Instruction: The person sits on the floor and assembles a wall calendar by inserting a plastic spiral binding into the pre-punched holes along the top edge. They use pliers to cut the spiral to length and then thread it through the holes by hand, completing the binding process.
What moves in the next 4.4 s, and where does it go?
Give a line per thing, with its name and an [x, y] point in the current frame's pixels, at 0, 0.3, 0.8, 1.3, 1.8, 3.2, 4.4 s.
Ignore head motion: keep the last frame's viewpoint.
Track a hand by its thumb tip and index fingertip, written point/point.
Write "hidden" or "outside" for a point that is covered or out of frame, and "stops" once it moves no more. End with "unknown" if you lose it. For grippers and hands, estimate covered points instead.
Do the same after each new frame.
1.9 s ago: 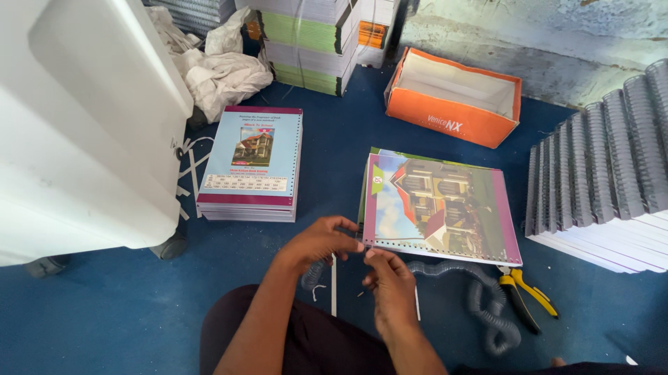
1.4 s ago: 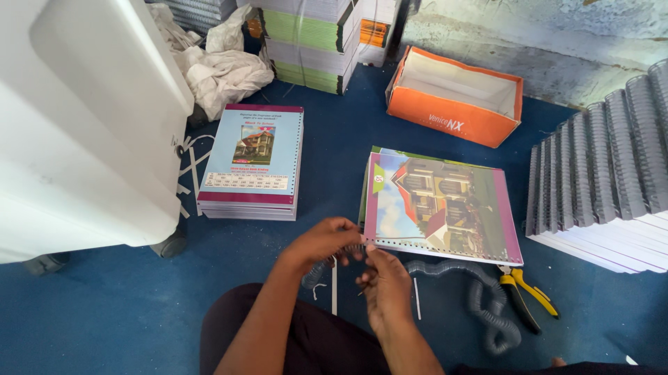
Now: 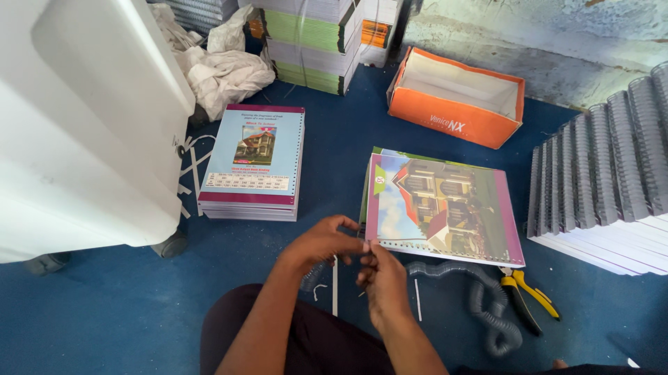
short clear plastic spiral coil: [326, 265] [323, 266] [337, 259] [339, 260] [333, 265] [340, 259] [339, 258]
left hand: [365, 247]/[357, 229] [363, 251]/[358, 225] [366, 228]/[366, 242] stops

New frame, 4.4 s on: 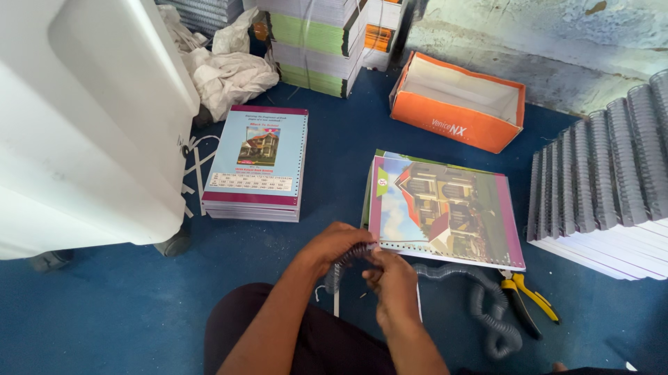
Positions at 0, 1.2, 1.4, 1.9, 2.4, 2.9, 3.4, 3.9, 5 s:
punched paper block with house picture cover: [446, 211] [447, 212] [447, 212] [445, 211] [447, 211] [447, 212] [443, 213] [428, 218] [440, 180]
short clear plastic spiral coil: [343, 259] [343, 259] [344, 260] [338, 262] [342, 262] [344, 264] [344, 262] [333, 254] [325, 238]
left hand: [374, 233]/[372, 247] [375, 235]/[372, 247] [374, 234]/[372, 248] [375, 246]/[371, 241] [373, 235]/[371, 246] [377, 235]/[374, 245] [371, 227]/[373, 234] [354, 221]/[357, 227] [370, 174]/[370, 167]
right hand: [378, 251]/[369, 253] [378, 250]/[369, 250] [376, 249]/[366, 251] [381, 249]/[370, 250] [380, 248]/[373, 258] [382, 247]/[372, 258] [395, 245]/[381, 255] [523, 260]/[493, 260] [491, 213]/[489, 198]

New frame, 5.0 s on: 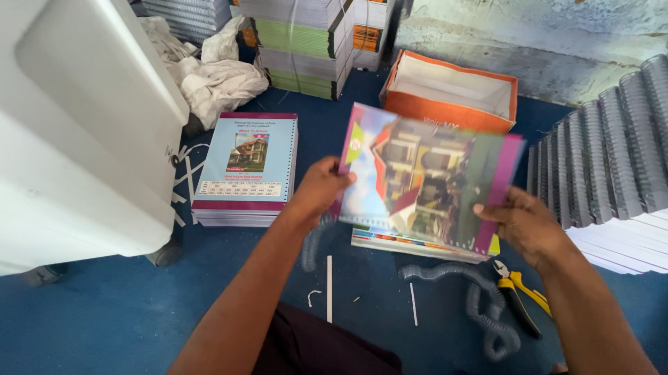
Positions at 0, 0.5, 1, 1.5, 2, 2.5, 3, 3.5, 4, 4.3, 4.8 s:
punched paper block with house picture cover: [428, 179] [431, 166] [433, 162] [441, 190] [441, 207] stops
short clear plastic spiral coil: [312, 242] [320, 246] [328, 251] [336, 256] [348, 272] [342, 275] [341, 275] [331, 274] [337, 262] stops
left hand: [355, 176]/[356, 169] [350, 174]/[347, 160] [358, 174]/[352, 160] [380, 194]/[380, 189] [384, 214]/[372, 208] [381, 211]/[359, 207] [372, 270]/[361, 245] [369, 253]/[362, 258] [364, 235]/[365, 249] stops
right hand: [479, 211]/[477, 196] [471, 207]/[481, 175] [468, 195]/[472, 183] [495, 205]/[494, 201] [488, 217]/[497, 211] [486, 219]/[514, 203] [485, 217]/[507, 202] [383, 256]/[376, 266] [375, 251]/[367, 259] [373, 249]/[361, 259] [374, 250]/[360, 258]

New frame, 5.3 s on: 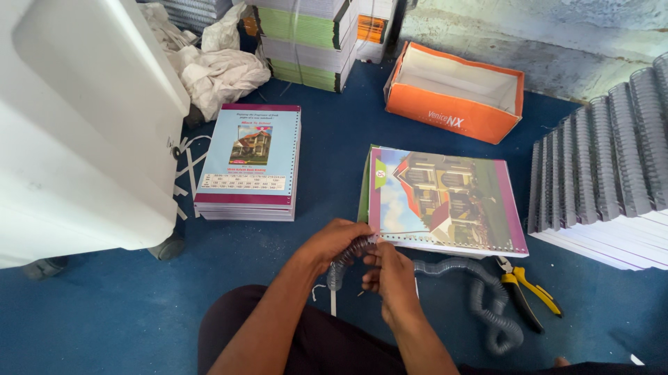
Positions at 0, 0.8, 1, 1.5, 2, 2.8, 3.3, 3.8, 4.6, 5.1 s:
left hand: [371, 226]/[372, 241] [371, 226]/[370, 241] [371, 226]/[370, 242] [370, 226]/[371, 239] [371, 228]/[371, 240] [370, 226]/[373, 240] [370, 226]/[373, 241] [375, 233]/[373, 241] [376, 238]/[373, 238] [371, 248]/[370, 232]
right hand: [382, 244]/[366, 253] [379, 242]/[365, 254] [381, 243]/[365, 253] [378, 241]/[374, 252] [378, 242]/[372, 254] [377, 244]/[365, 250] [383, 244]/[370, 248] [382, 246]/[375, 246] [369, 249]/[370, 252] [395, 250]/[388, 255]

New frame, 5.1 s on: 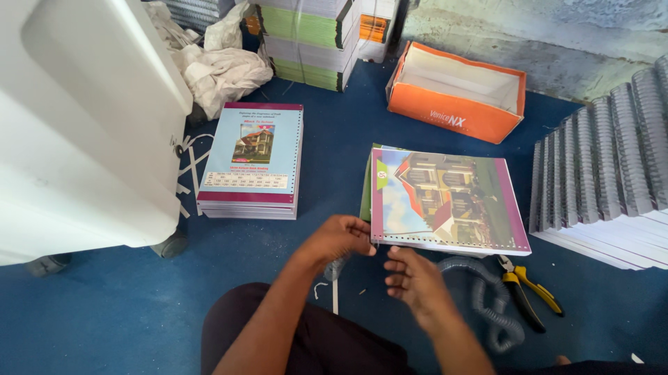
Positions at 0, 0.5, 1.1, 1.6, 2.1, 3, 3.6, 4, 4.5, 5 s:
punched paper block with house picture cover: [447, 202] [445, 203] [444, 209] [447, 210] [462, 148] [458, 164] [457, 158] [455, 169] [456, 196] [453, 201]
short clear plastic spiral coil: [337, 265] [351, 259] [349, 260] [344, 251] hidden hidden hidden [350, 248] [369, 264] [369, 265]
left hand: [373, 250]/[373, 234] [373, 227]/[377, 234] [367, 227]/[371, 237] [371, 216]/[373, 223] [364, 178]/[366, 167] [378, 167]/[372, 150] [379, 164]/[373, 151] [386, 165]/[383, 158] [394, 192]/[388, 192] [395, 199]/[378, 192]
right hand: [397, 251]/[390, 256] [506, 216]/[507, 228] [507, 223]/[505, 223] [504, 217]/[499, 220] [507, 184]/[510, 167] [497, 192]/[505, 174] [493, 187]/[500, 174] [506, 181]/[504, 169] [501, 196]/[500, 190] [494, 204]/[494, 199]

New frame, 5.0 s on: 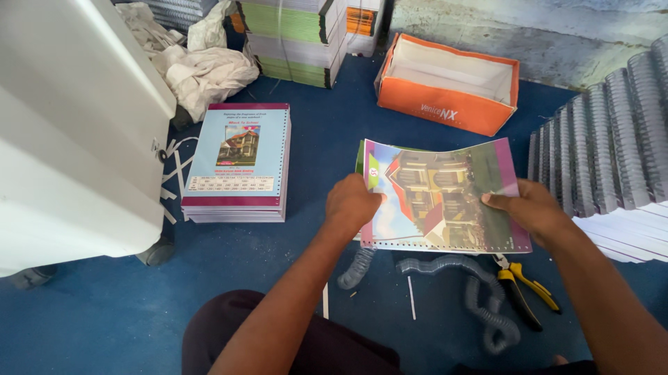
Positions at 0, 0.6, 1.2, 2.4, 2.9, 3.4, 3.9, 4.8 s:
short clear plastic spiral coil: [358, 267] [355, 268] [358, 260] [325, 276] [326, 275] [331, 271] [338, 255] [338, 262]
left hand: [383, 198]/[365, 191] [368, 201]/[344, 196] [372, 271]/[350, 235] [356, 252]/[355, 250] [356, 240]/[353, 264] [357, 237]/[356, 263] [359, 258]/[353, 249] [364, 233]/[369, 243]
right hand: [485, 200]/[486, 194] [481, 202]/[522, 182] [477, 209]/[484, 199] [369, 261]/[367, 259] [371, 253]/[366, 259] [369, 248]/[360, 256] [373, 248]/[361, 256] [372, 245]/[359, 250]

